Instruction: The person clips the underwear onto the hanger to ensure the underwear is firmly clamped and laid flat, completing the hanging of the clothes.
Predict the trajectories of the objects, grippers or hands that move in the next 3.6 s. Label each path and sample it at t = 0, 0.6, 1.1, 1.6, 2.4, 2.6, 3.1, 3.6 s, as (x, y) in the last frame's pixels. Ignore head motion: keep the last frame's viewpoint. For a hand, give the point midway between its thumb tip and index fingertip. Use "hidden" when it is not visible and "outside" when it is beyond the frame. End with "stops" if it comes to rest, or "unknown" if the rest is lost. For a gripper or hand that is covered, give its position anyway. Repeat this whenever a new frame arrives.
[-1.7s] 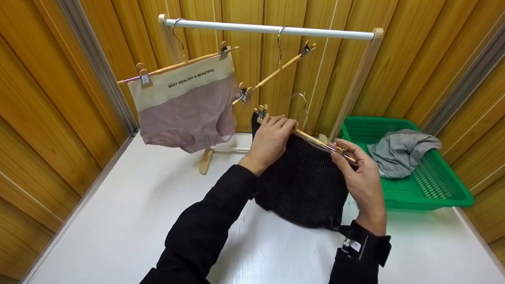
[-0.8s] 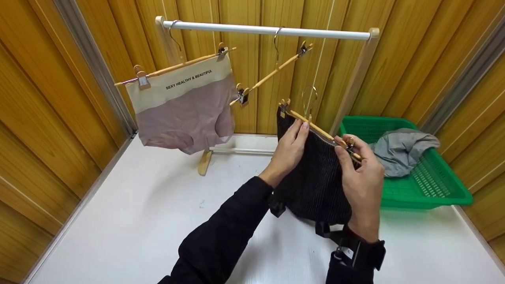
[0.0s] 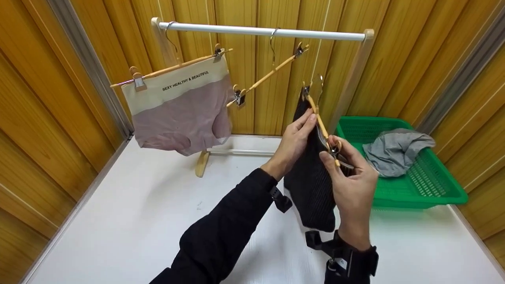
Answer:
black striped underwear: (313, 174) (326, 145) (332, 135) (330, 140) (331, 141) (331, 142) (331, 144) (325, 150)
wooden clip hanger: (320, 121) (340, 80) (349, 72) (347, 77) (347, 81) stops
left hand: (319, 114) (341, 78) (350, 67) (348, 75) (348, 79) (347, 80) (346, 86) (349, 75)
right hand: (334, 146) (357, 111) (364, 99) (361, 104) (363, 108) (367, 108) (367, 113) (393, 110)

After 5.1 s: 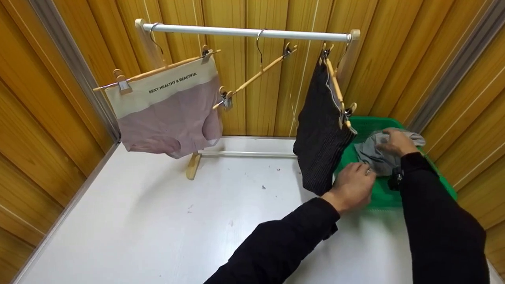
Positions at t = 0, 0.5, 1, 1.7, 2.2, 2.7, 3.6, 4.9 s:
grey boxer briefs: hidden hidden hidden (372, 154) (340, 193) (274, 204) (248, 193) (254, 212)

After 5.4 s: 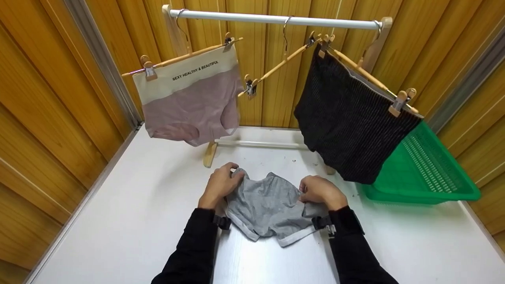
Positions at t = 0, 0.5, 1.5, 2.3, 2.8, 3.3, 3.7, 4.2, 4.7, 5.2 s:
grey boxer briefs: (268, 207) (271, 193) (268, 196) (267, 196) (266, 195) (267, 175) (273, 169) (275, 188) (273, 206) (269, 201)
left hand: (245, 172) (239, 159) (232, 167) (235, 167) (230, 166) (219, 151) (214, 147) (211, 161) (218, 169) (227, 162)
right hand: (305, 200) (312, 180) (305, 191) (311, 195) (313, 199) (325, 159) (335, 152) (336, 169) (333, 178) (320, 174)

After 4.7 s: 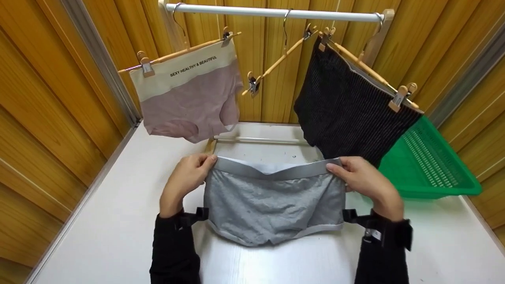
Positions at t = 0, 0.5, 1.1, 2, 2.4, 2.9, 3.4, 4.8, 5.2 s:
grey boxer briefs: (274, 202) (269, 198) (271, 199) (268, 193) (268, 191) (268, 191) (268, 190) (273, 195) (273, 195)
left hand: (217, 166) (226, 159) (250, 189) (247, 193) (245, 195) (246, 194) (247, 193) (247, 112) (258, 86)
right hand: (333, 174) (320, 170) (300, 190) (294, 193) (298, 195) (297, 196) (296, 196) (304, 100) (295, 66)

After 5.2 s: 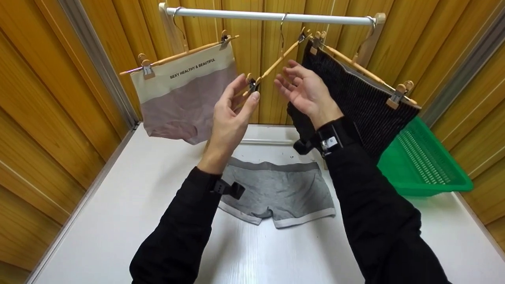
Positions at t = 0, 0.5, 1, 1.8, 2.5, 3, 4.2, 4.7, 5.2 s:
wooden clip hanger: (281, 58) (279, 60) (277, 56) (284, 86) (295, 131) (298, 136) (287, 140) (276, 152) (274, 157)
left hand: (256, 87) (263, 86) (265, 88) (284, 131) (299, 177) (301, 185) (263, 152) (247, 141) (246, 143)
right hand: (292, 68) (286, 62) (282, 59) (289, 90) (299, 138) (301, 145) (292, 152) (287, 161) (286, 165)

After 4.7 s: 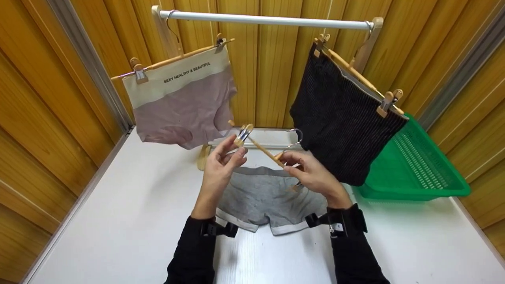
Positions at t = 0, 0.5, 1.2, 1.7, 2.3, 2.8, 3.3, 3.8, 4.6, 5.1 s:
wooden clip hanger: (273, 157) (271, 162) (256, 163) (247, 149) (257, 147) (264, 153) (267, 160) stops
left hand: (243, 146) (243, 149) (227, 144) (211, 141) (221, 145) (224, 151) (238, 162) (241, 164) (244, 170) (241, 171)
right hand: (284, 166) (284, 170) (287, 168) (295, 165) (311, 157) (314, 159) (312, 166) (314, 166) (306, 168) (305, 172)

